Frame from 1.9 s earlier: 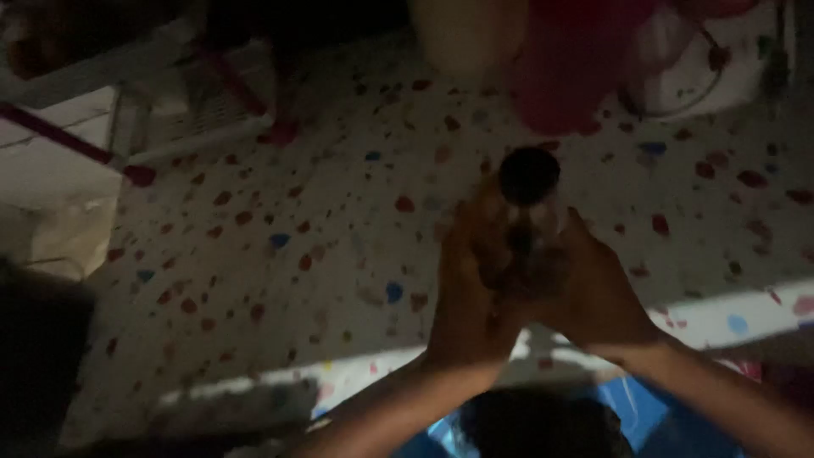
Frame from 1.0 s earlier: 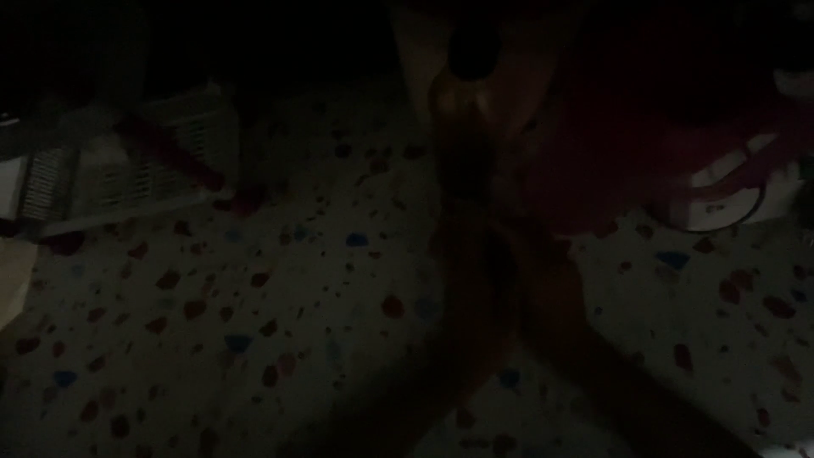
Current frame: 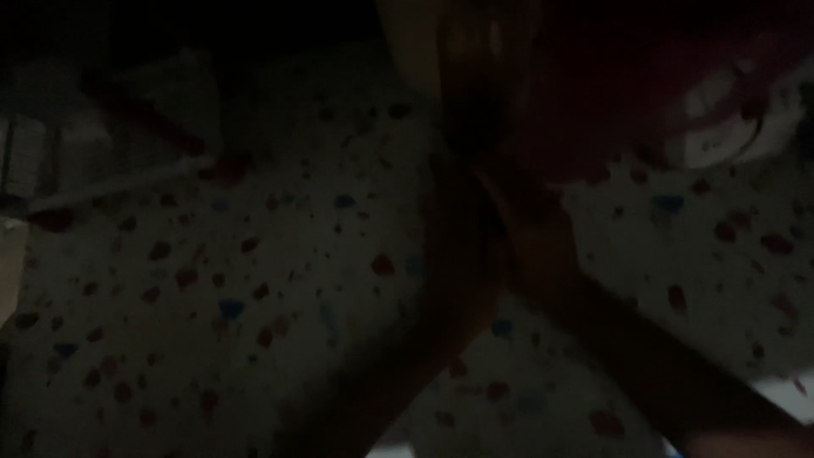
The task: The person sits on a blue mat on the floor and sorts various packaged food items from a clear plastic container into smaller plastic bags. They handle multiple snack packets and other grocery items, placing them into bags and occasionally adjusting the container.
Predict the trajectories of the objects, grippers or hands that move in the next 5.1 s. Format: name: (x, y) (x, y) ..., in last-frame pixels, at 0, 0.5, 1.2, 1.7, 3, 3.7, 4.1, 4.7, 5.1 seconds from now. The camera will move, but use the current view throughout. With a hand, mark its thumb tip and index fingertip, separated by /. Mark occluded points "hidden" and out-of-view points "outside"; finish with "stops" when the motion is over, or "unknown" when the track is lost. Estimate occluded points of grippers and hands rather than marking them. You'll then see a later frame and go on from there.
left hand: (493, 190)/(465, 158) (590, 416)/(557, 328) outside unknown
right hand: (500, 216)/(482, 165) (571, 404)/(577, 309) unknown

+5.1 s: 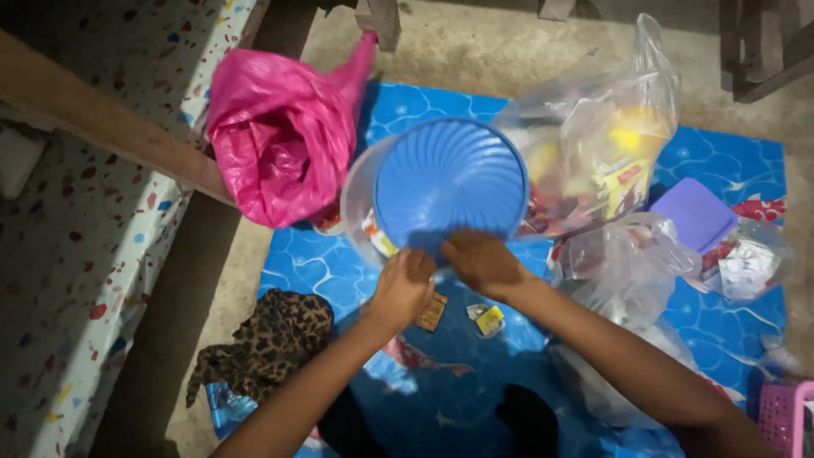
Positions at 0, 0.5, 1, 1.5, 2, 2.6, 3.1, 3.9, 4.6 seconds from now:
round clear plastic container: (410, 214) (412, 236) (420, 245) (426, 252) stops
round blue ribbed lid: (450, 187) (539, 205) (539, 229) stops
small clear bag of red and white items: hidden (436, 256) (442, 261) (435, 271) (308, 300) (311, 290) stops
light green and white packet: hidden hidden hidden hidden (376, 311) (376, 311) (427, 284) (511, 294) (509, 317)
yellow and brown seasoning packet: hidden (411, 232) (411, 232) (411, 232) (411, 232) (411, 232) (411, 232) (411, 232) (437, 242)
left hand: (431, 283)/(431, 272) (424, 307)/(421, 281) (426, 281)/(425, 264) (431, 307)/(409, 259) (294, 348)/(256, 308) (369, 304)/(363, 287) (402, 299)/(394, 284) (432, 308)/(417, 308) (412, 293)/(408, 287)
right hand: (455, 264)/(448, 252) (517, 255)/(530, 238) (513, 245)/(520, 215) (434, 266)/(429, 234) (285, 304)/(262, 281) (406, 243)/(393, 237) (432, 276)/(416, 262) (537, 285)/(526, 278) (463, 285)/(455, 269)

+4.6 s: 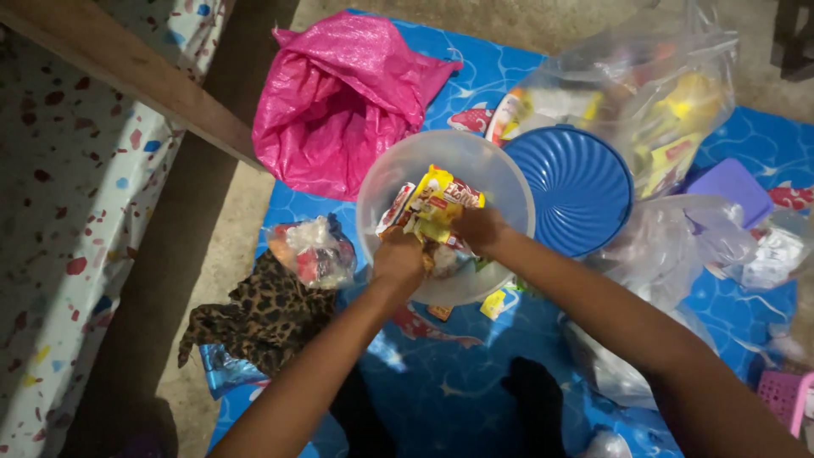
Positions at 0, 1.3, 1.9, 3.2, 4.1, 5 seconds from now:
yellow and brown seasoning packet: (445, 204) (436, 207) (598, 241) (540, 302) (552, 294) (529, 303)
red and white packet: (397, 210) (407, 193) (546, 239) (557, 235) stops
small white plastic pouch: hidden (457, 250) (603, 280) hidden hidden (467, 297)
bright green packet: hidden hidden (491, 220) (472, 238) (476, 273) (457, 198)
left hand: (416, 256)/(411, 250) (405, 221)/(387, 208) (531, 270)/(524, 233) (437, 256)/(436, 247) (431, 268)/(421, 259) (433, 213)/(434, 197)
right hand: (468, 249)/(460, 233) (448, 242)/(424, 221) (598, 262)/(601, 227) (486, 260)/(482, 240) (549, 290)/(537, 285) (486, 202)/(475, 192)

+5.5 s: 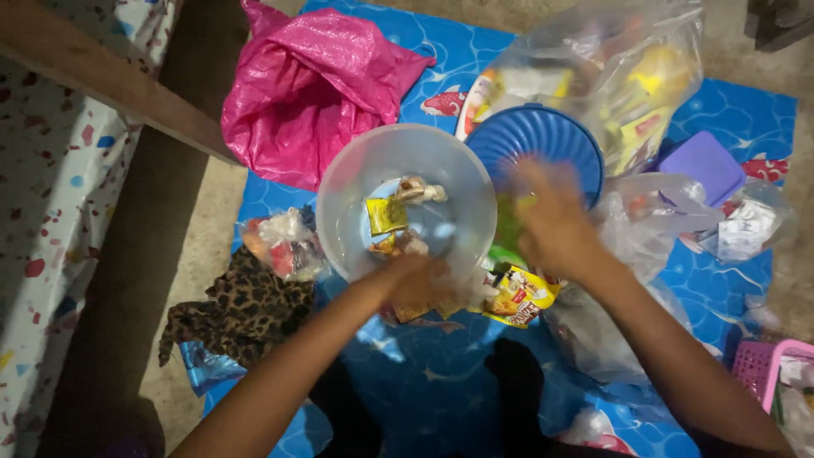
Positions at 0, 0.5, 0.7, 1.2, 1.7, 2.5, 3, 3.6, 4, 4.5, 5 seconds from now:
round clear plastic container: (406, 214) (434, 230) (458, 225) (483, 204) (447, 182) (385, 195) (352, 130) (330, 159) (354, 189) (350, 222) (337, 325)
bright green packet: (509, 229) (478, 247) stops
left hand: (446, 290)/(442, 285) (442, 204)/(438, 168) (406, 189)/(391, 166) (387, 193)/(401, 198) (298, 187)/(333, 192) (263, 220)/(298, 219) (275, 216)/(305, 217) (313, 224)/(306, 217) (345, 260)/(344, 253) (362, 286)/(364, 300) (368, 337)/(351, 343)
right hand: (527, 231)/(501, 191) (481, 199)/(498, 204) (517, 175)/(518, 201) (576, 154)/(556, 168) (501, 168)/(485, 187) (470, 153)/(459, 177) (412, 145)/(429, 141) (384, 243)/(371, 236) (415, 259)/(397, 253) (412, 283)/(394, 271) (431, 333)/(432, 319)

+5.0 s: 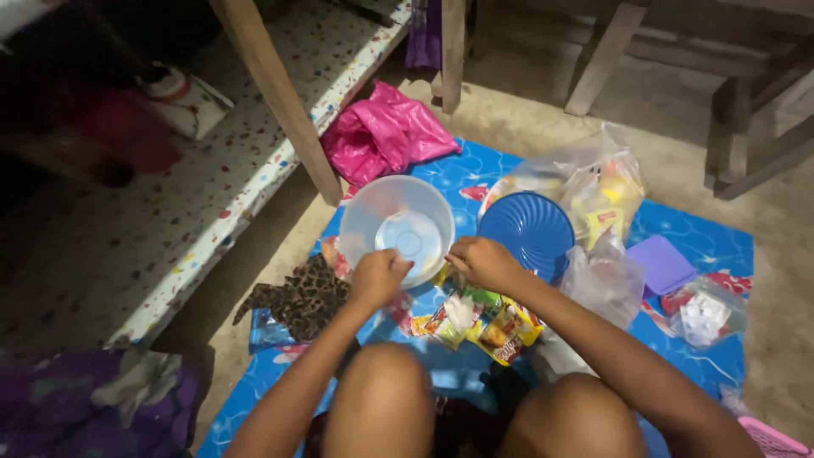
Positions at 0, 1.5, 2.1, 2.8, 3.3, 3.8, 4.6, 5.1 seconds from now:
round clear plastic container: (397, 230) (422, 225) (422, 225) (428, 228) (406, 248) stops
small square yellow sachet: hidden hidden hidden hidden hidden (466, 254) (478, 218) (399, 258)
left hand: (410, 260)/(398, 266) (467, 244)/(464, 234) (454, 202)/(449, 195) (396, 224)/(389, 211) (384, 240)/(380, 227) (449, 241)/(444, 230) (451, 241)/(448, 238) (389, 253)/(392, 244)
right hand: (450, 261)/(452, 257) (476, 236)/(472, 225) (466, 218)/(462, 210) (480, 229)/(476, 229) (455, 238)/(458, 239) (463, 238)/(457, 242) (496, 229)/(481, 212) (420, 236)/(413, 231)

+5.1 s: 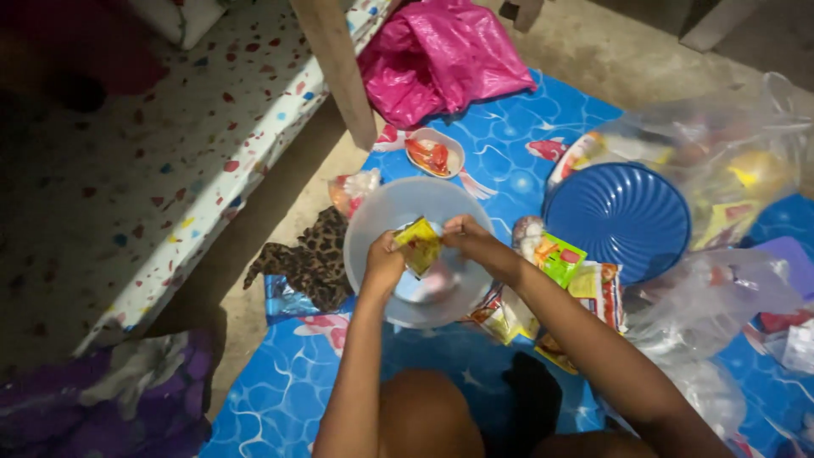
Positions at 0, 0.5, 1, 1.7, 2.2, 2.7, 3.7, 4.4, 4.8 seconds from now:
small knotted clear plastic bundle: (528, 237) (528, 237) (528, 237) (539, 241) (546, 244) (544, 255) (539, 249) (454, 245) (428, 242)
left hand: (407, 248)/(412, 236) (418, 249)/(404, 230) (409, 243)/(399, 239) (466, 250)/(463, 238) (536, 250)/(544, 237) (536, 253)/(543, 243) (524, 253)/(528, 241) (452, 244)/(435, 217) (420, 234)/(424, 228)
right hand: (450, 240)/(442, 230) (438, 240)/(436, 239) (438, 243)/(433, 242) (494, 220)/(480, 217) (539, 249)/(540, 227) (531, 265)/(532, 240) (522, 265)/(526, 244) (461, 256)/(448, 234) (445, 257)/(442, 231)

